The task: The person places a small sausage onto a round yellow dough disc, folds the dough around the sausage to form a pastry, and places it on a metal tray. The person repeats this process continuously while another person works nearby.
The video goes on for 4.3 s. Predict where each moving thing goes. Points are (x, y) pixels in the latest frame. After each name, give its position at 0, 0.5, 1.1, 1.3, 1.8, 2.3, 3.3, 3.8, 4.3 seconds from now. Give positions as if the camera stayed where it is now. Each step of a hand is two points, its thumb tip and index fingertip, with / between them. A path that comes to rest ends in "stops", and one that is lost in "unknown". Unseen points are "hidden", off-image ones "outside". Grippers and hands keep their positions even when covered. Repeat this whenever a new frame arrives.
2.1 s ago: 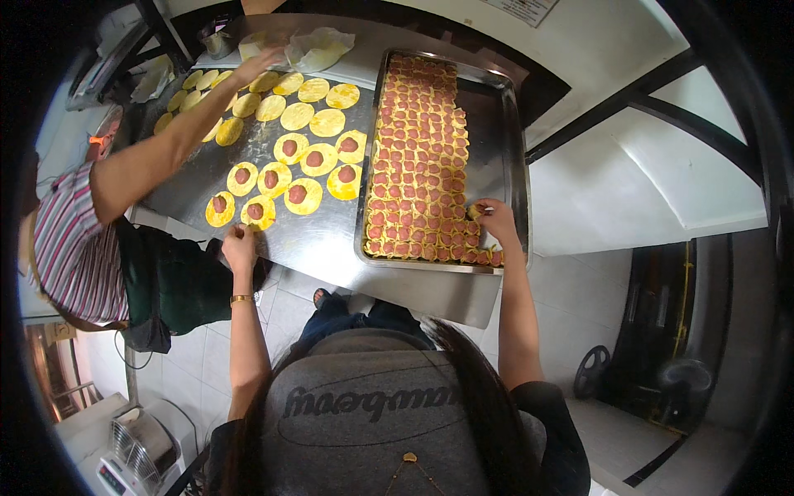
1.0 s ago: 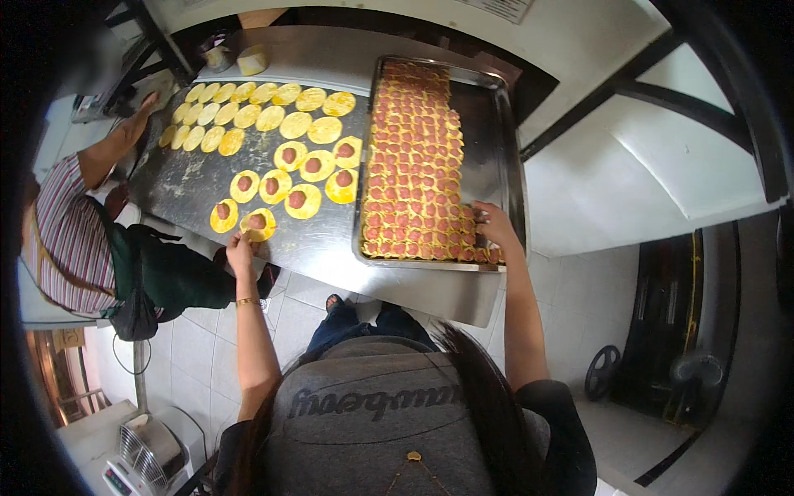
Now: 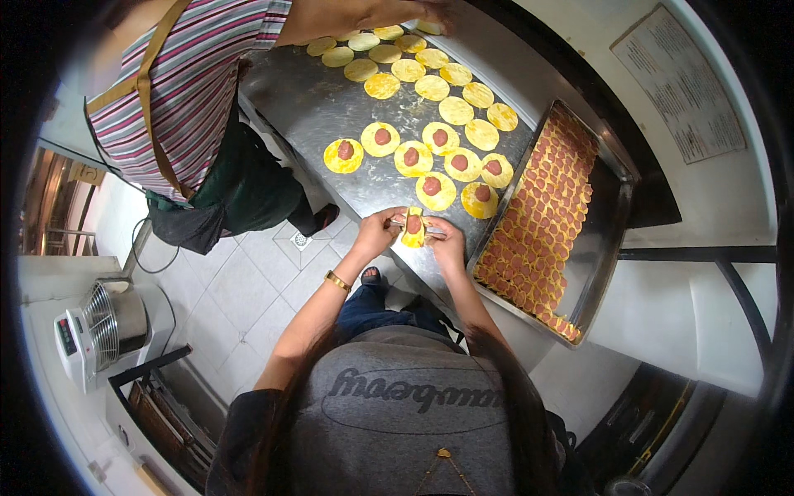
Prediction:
yellow dough with sausage filling: (413, 227) (423, 220) (422, 236) (421, 239) (426, 237) (429, 233) (479, 229) (563, 265) (559, 267)
left hand: (395, 229)/(403, 213) (408, 225)/(404, 215) (415, 245)/(409, 236) (418, 245)/(411, 229) (422, 246)/(418, 232) (424, 238)/(419, 227) (325, 168)/(312, 164) (320, 151)/(324, 152) (328, 162)/(339, 160)
right hand: (423, 235)/(423, 220) (428, 231)/(432, 215) (427, 245)/(428, 228) (430, 241)/(426, 227) (436, 242)/(430, 225) (437, 237)/(434, 219) (481, 240)/(486, 222) (562, 272)/(565, 255) (560, 274)/(557, 257)

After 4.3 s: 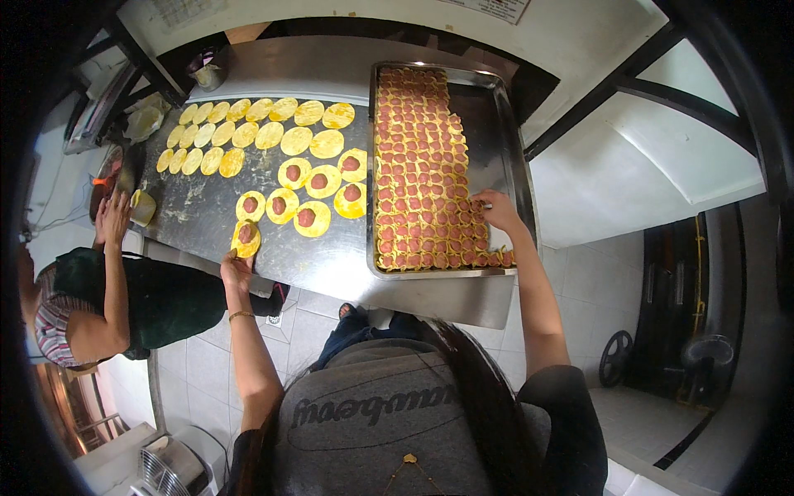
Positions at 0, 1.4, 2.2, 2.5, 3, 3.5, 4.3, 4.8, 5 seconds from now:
yellow dough with sausage filling: (246, 238) (306, 258) (313, 251) (320, 261) (324, 268) (322, 266) stops
left hand: (232, 248)/(240, 241) (310, 264)/(308, 250) (312, 264)/(308, 259) (328, 273)/(321, 270) (333, 276)/(321, 266) (328, 276)/(317, 267) (328, 271)/(316, 267) stops
right hand: (482, 211)/(470, 199) (327, 258)/(321, 246) (330, 259)/(326, 241) (339, 261)/(329, 246) (342, 264)/(331, 254) (344, 263)/(332, 253) (334, 258)/(325, 254) (338, 264)/(324, 255) (338, 267)/(322, 254)

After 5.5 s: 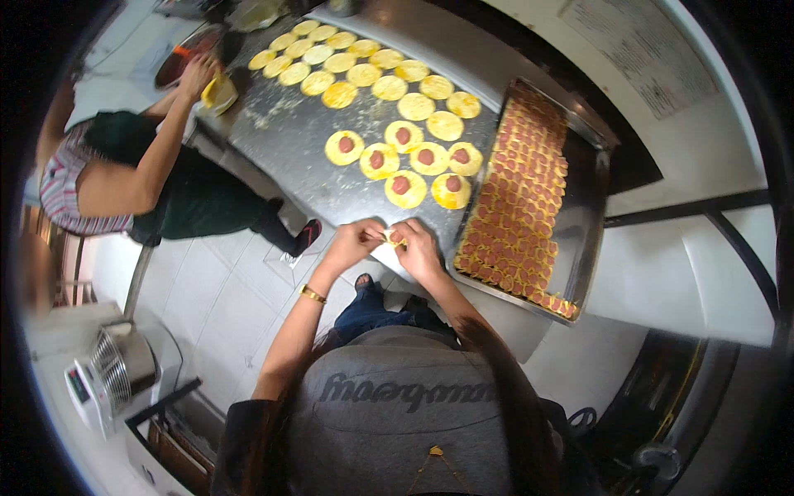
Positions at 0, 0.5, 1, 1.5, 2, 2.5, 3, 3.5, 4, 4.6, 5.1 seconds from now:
yellow dough with sausage filling: (395, 237) (564, 232) (546, 229) hidden hidden hidden hidden hidden hidden hidden hidden
yellow dough with sausage filling: (378, 161) (374, 160) (365, 168) (352, 176) (360, 173) (373, 195) (386, 225) (388, 218) (398, 238) (399, 247) (400, 245)
left hand: (375, 236)/(376, 227) (361, 175)/(351, 173) (353, 181)/(345, 179) (334, 173)/(339, 172) (339, 175)/(353, 170) (356, 200)/(362, 186) (370, 234)/(375, 221) (375, 227)/(372, 220) (386, 249)/(382, 242) (394, 256)/(392, 237) (397, 253)/(387, 245)
right hand: (400, 244)/(394, 229) (556, 235)/(564, 223) (548, 237)/(544, 223) (557, 228)/(557, 209) (387, 488)/(372, 441) (402, 202)/(400, 194) (395, 236)/(394, 218) (393, 228)/(396, 215) (406, 243)/(402, 225) (413, 246)/(402, 235) (407, 243)/(401, 237)

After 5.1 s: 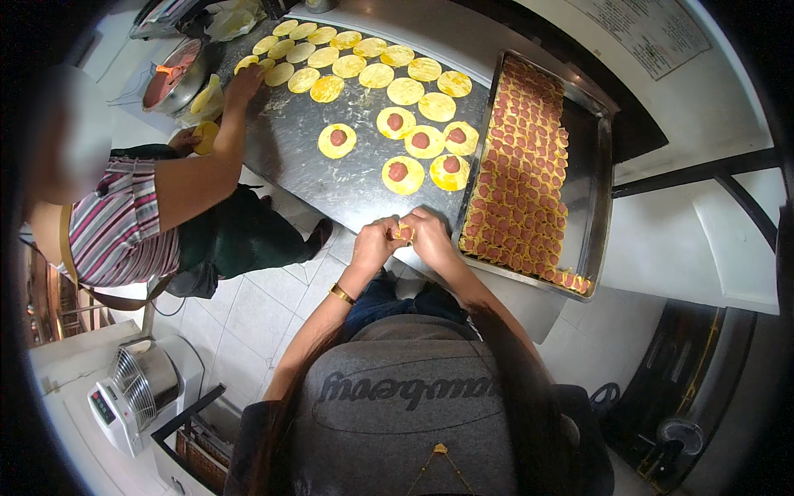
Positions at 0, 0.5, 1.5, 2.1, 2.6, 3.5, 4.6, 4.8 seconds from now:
yellow dough with sausage filling: (404, 233) (405, 231) (402, 232) (431, 199) (566, 125) (555, 123) hidden hidden
yellow dough with sausage filling: (402, 174) (402, 174) (402, 174) (402, 174) (402, 174) (402, 174) (382, 208) (380, 219)
left hand: (403, 242)/(392, 234) (401, 239)/(390, 229) (399, 239)/(389, 230) (374, 238)/(370, 229) (332, 278)/(329, 274) (355, 288)/(350, 282) (367, 217)/(363, 218) (368, 232)/(362, 227)
right hand: (412, 230)/(404, 225) (416, 228)/(406, 219) (414, 226)/(402, 218) (435, 206)/(431, 187) (566, 128)/(566, 116) (559, 122)/(554, 115) (410, 220)/(411, 205) (400, 223)/(397, 217)

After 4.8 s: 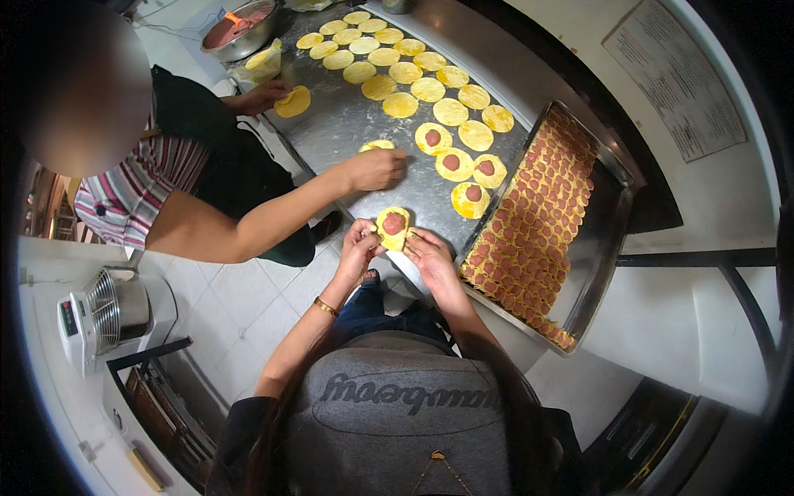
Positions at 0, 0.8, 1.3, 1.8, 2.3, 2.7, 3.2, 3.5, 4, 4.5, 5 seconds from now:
yellow dough with sausage filling: (393, 227) (398, 244) (394, 240) (406, 252) (407, 257) (402, 257) (403, 256) (405, 255) (407, 253) (400, 253) (554, 209)
left hand: (377, 235)/(373, 229) (380, 251)/(385, 235) (386, 245)/(382, 241) (389, 257)/(387, 250) (402, 262)/(400, 249) (398, 263)/(394, 252) (400, 262)/(392, 251) (404, 264)/(397, 254) (404, 263)/(395, 254) (397, 257)/(389, 248) (410, 226)/(405, 221)
right hand: (410, 235)/(408, 229) (412, 249)/(413, 235) (409, 250)/(413, 232) (408, 259)/(410, 241) (416, 259)/(413, 245) (415, 257)/(405, 247) (418, 252)/(409, 244) (415, 254)/(408, 247) (419, 258)/(410, 241) (408, 260)/(401, 241) (547, 213)/(558, 200)

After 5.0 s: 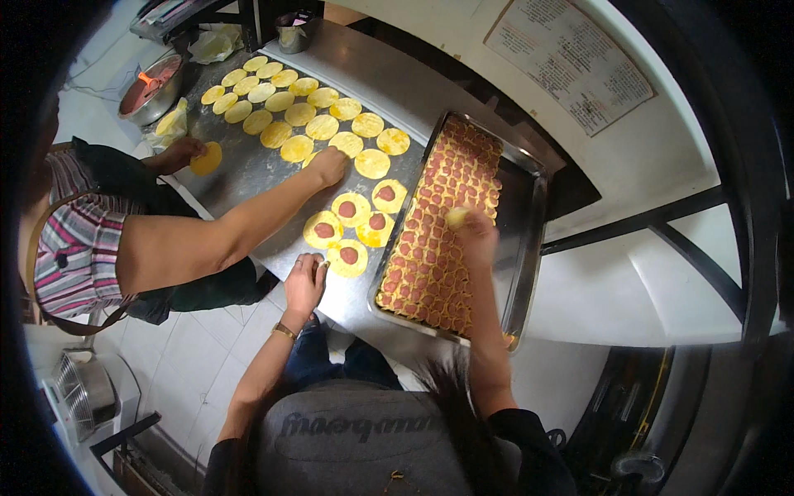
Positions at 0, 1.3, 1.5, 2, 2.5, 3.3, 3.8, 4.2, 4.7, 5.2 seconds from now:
yellow dough with sausage filling: (458, 219) (499, 178) (499, 179) hidden hidden hidden hidden hidden hidden hidden
yellow dough with sausage filling: (347, 257) (347, 257) (347, 257) (347, 257) (347, 257) (340, 262) (326, 260) (319, 259) (329, 271) (336, 280)
left hand: (324, 268)/(318, 263) (322, 271)/(314, 267) (322, 272)/(314, 267) (323, 271)/(314, 267) (330, 268)/(320, 262) (334, 266)/(327, 262) (319, 272)/(315, 254) (321, 268)/(313, 261) (323, 279)/(316, 272) (338, 287)/(328, 274)
right hand: (453, 225)/(462, 209) (501, 182)/(496, 171) (499, 181)/(496, 172) (502, 178)/(500, 171) (506, 180)/(508, 164) (360, 253)/(365, 249) (342, 265)/(340, 246) (333, 263)/(333, 247) (337, 279)/(335, 262) (350, 280)/(341, 268)

